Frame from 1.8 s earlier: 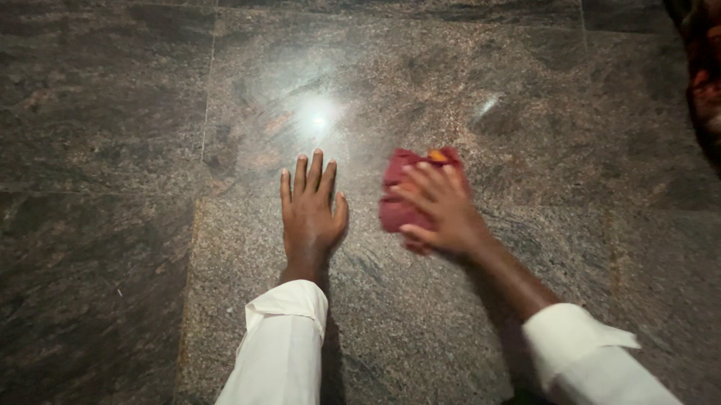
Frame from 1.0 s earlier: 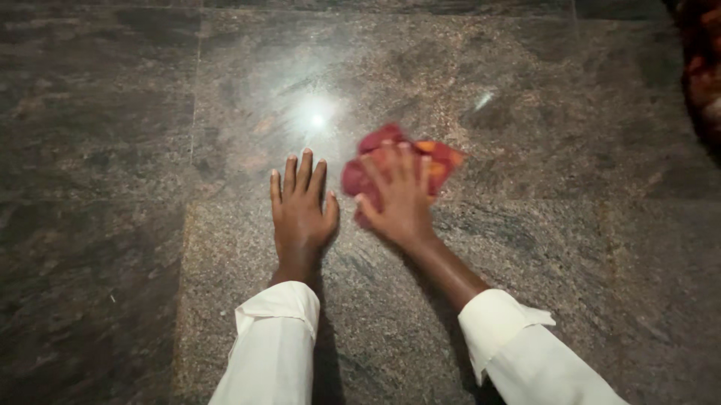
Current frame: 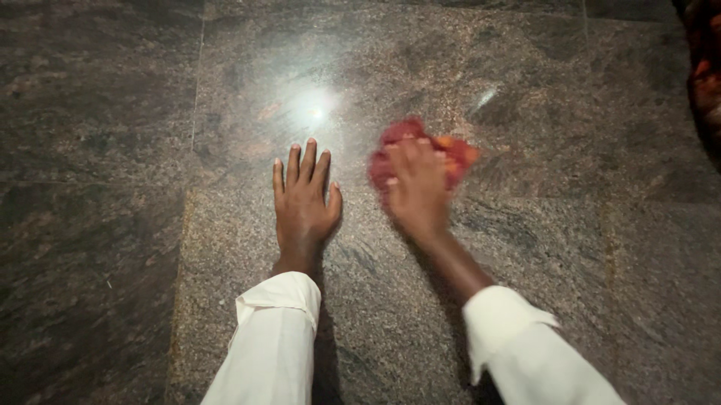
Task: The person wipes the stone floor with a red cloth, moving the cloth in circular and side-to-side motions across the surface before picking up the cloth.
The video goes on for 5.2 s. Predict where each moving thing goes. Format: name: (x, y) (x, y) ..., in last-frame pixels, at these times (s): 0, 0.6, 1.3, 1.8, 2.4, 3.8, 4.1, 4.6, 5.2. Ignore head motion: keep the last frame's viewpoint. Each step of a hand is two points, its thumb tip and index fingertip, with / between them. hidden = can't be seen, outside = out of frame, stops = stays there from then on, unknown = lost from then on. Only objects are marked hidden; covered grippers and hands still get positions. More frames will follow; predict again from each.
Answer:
red cloth with orange dots: (417, 163) (500, 152) (332, 158) (328, 144) (306, 118) (330, 173) (373, 175) (340, 171) (370, 178)
left hand: (334, 185)/(326, 151) (289, 156)/(289, 134) (224, 115)/(220, 88) (225, 111)/(218, 84) stops
right hand: (391, 180)/(392, 146) (482, 167)/(484, 133) (316, 197)/(299, 171) (317, 178)/(300, 150) (299, 151)/(267, 121) (323, 207)/(296, 188) (380, 207)/(352, 191) (347, 213)/(322, 195) (371, 215)/(344, 197)

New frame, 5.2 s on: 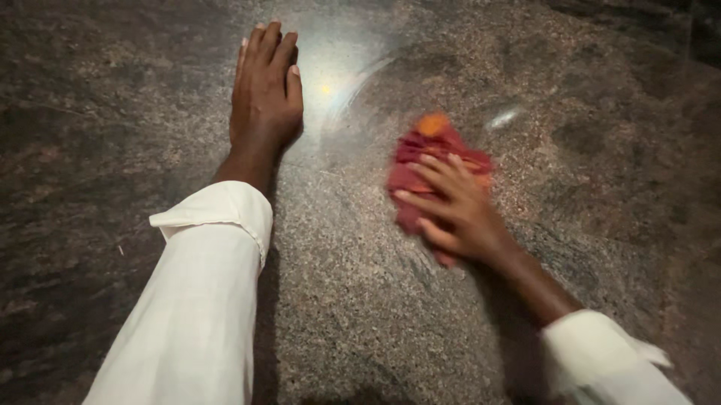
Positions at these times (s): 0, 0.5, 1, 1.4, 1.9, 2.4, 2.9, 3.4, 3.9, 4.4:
red cloth with orange dots: (437, 182) (481, 182) (524, 152) (623, 223) (379, 170) (385, 108) (504, 78) (365, 105) (557, 103) (408, 124)
right hand: (427, 223)/(404, 198) (436, 228)/(429, 192) (480, 169)/(497, 127) (578, 197)/(615, 175) (345, 226)/(332, 178) (332, 139)/(335, 90) (459, 80)/(474, 40) (324, 122)/(316, 88) (520, 89)/(545, 58) (360, 141)/(366, 101)

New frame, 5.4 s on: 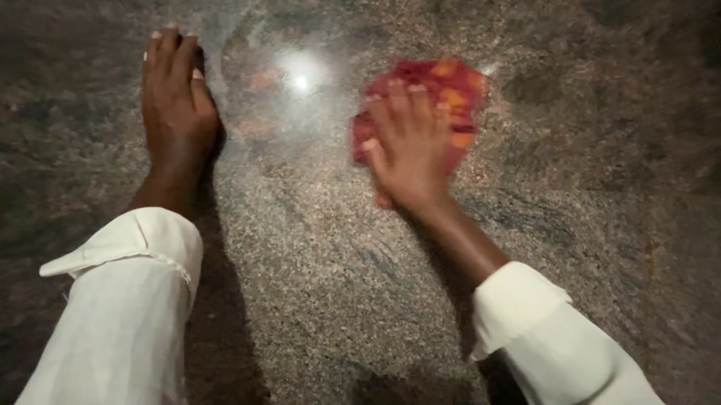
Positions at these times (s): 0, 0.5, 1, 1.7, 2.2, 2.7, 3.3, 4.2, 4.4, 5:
red cloth with orange dots: (419, 120) (612, 148) (536, 151) (631, 167) (542, 146) (650, 185) (670, 229) outside outside outside
left hand: (193, 76)/(191, 40) (189, 78)/(188, 40) (190, 79)/(188, 40) (196, 87)/(193, 49) (190, 95)/(191, 56) (520, 211)/(551, 176) (571, 214)/(590, 173) (578, 213)/(600, 177) (650, 250)/(677, 227) outside
right hand: (370, 141)/(381, 98) (573, 159)/(586, 121) (490, 157)/(513, 117) (587, 166)/(616, 131) (495, 169)/(496, 129) (603, 192)/(619, 154) (606, 227)/(642, 195) (698, 221)/outside (695, 224)/outside outside

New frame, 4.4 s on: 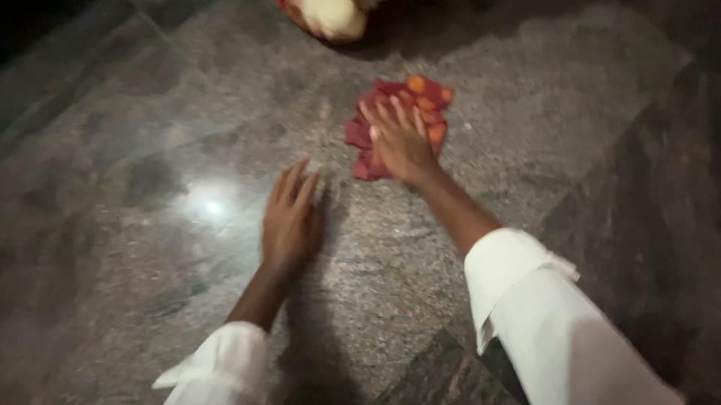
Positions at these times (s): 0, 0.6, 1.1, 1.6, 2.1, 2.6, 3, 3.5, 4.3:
red cloth with orange dots: (397, 124) (408, 110) (426, 74) (439, 115) (417, 83) (427, 65) (423, 78) (503, 141) (410, 131)
left hand: (317, 202)/(316, 171) (417, 166)/(398, 127) (370, 24)/(363, 17) (366, 7)/outside outside outside (280, 83)/(281, 58) (207, 184)/(199, 188) (364, 137)/(375, 158)
right hand: (372, 133)/(364, 101) (447, 113)/(447, 93) (490, 32)/(497, 28) unknown

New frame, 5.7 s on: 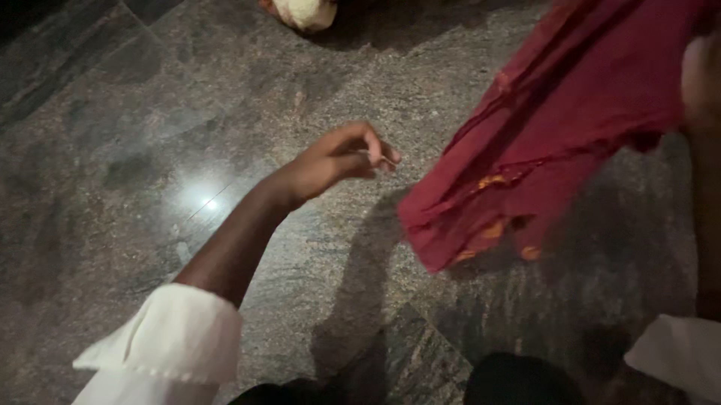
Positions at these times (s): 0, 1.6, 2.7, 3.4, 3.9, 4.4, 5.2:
red cloth with orange dots: (552, 129) (448, 32) (385, 109) (397, 154) (390, 86) (413, 77) (437, 108)
left hand: (393, 176)/(396, 163) (278, 9)/outside (367, 102)/(339, 73) (386, 163)/(356, 128) (385, 82)/(363, 57) (405, 77)/(396, 52) (433, 125)/(423, 92)
right hand: (558, 13)/(516, 29) outside (372, 100)/(399, 65) (389, 163)/(411, 122) unknown

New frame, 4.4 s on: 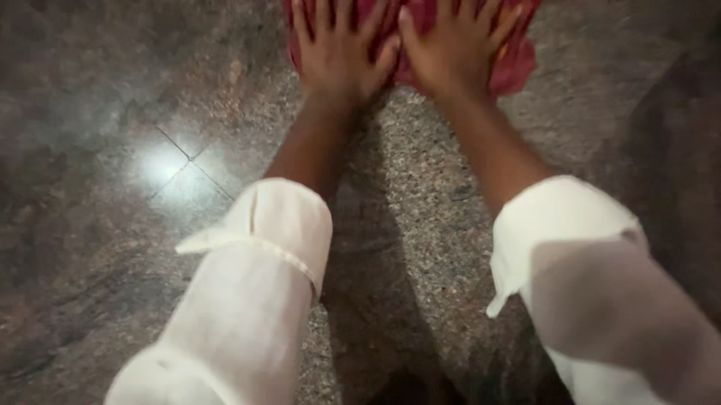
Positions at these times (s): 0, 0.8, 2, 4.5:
red cloth with orange dots: (406, 39) (441, 87) (487, 3) outside
left hand: (395, 40)/outside (436, 115)/(422, 63) (467, 38)/outside outside

